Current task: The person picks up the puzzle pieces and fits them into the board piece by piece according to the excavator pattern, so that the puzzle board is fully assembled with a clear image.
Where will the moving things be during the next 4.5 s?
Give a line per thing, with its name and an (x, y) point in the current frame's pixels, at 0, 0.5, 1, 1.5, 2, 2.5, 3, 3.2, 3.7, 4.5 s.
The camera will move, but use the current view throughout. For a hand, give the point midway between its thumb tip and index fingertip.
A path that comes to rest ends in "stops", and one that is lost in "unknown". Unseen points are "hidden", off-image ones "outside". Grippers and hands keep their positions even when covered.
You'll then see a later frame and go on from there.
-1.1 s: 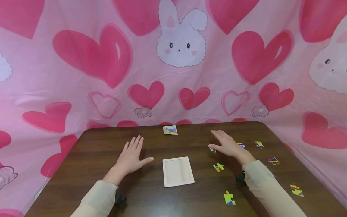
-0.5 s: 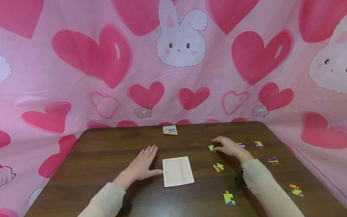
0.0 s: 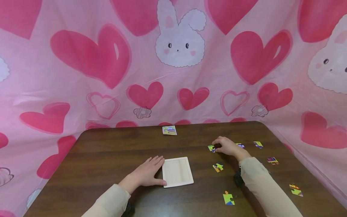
green puzzle piece with excavator arm joint: (211, 148) (212, 148) (209, 146) (192, 147) (172, 161) (168, 165) stops
right hand: (214, 149) (215, 150) (212, 148) (195, 149) (174, 162) (170, 166) (169, 167) (169, 166) (188, 147) (234, 136)

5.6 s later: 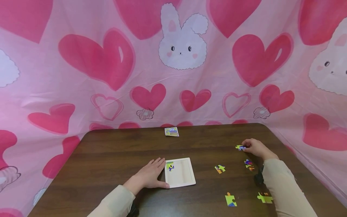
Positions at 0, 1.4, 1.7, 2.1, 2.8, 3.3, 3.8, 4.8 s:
green and blue puzzle piece with cab window: (241, 148) (205, 141) (189, 149) (180, 160) (177, 164) stops
right hand: (245, 150) (208, 143) (193, 152) (182, 162) (179, 166) (179, 166) (178, 168) (198, 143)

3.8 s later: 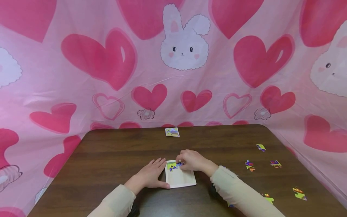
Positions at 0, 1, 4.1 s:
right hand: (178, 169) (199, 143) (266, 155)

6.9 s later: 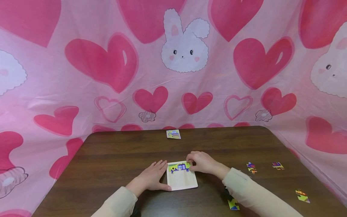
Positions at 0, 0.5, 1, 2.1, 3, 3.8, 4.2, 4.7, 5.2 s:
green and orange puzzle piece with excavator bucket: hidden hidden hidden (222, 172) (220, 170) (184, 169) (174, 174) stops
right hand: (188, 169) (186, 170) (187, 167) (225, 175) (223, 172) (187, 171) (177, 177) (175, 178) (173, 179)

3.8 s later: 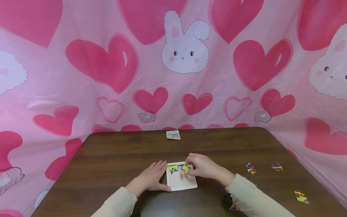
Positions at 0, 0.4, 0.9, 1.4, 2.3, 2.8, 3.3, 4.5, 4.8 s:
green and orange puzzle piece with excavator bucket: (184, 169) (174, 175) stops
purple, red and orange puzzle piece: (250, 169) (250, 169) (250, 169) (250, 169) (250, 169) (250, 169) (251, 169) (250, 168) (243, 163)
right hand: (187, 172) (177, 178) (175, 178) (173, 180) (199, 162) (230, 157) (251, 167) (255, 172) (247, 167)

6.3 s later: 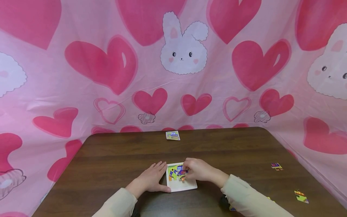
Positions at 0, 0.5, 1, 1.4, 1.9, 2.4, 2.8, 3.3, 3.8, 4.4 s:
right hand: (185, 177) (183, 178) (181, 178) (181, 179) (181, 178) (197, 161) (226, 151) (264, 150) (282, 167) (283, 170)

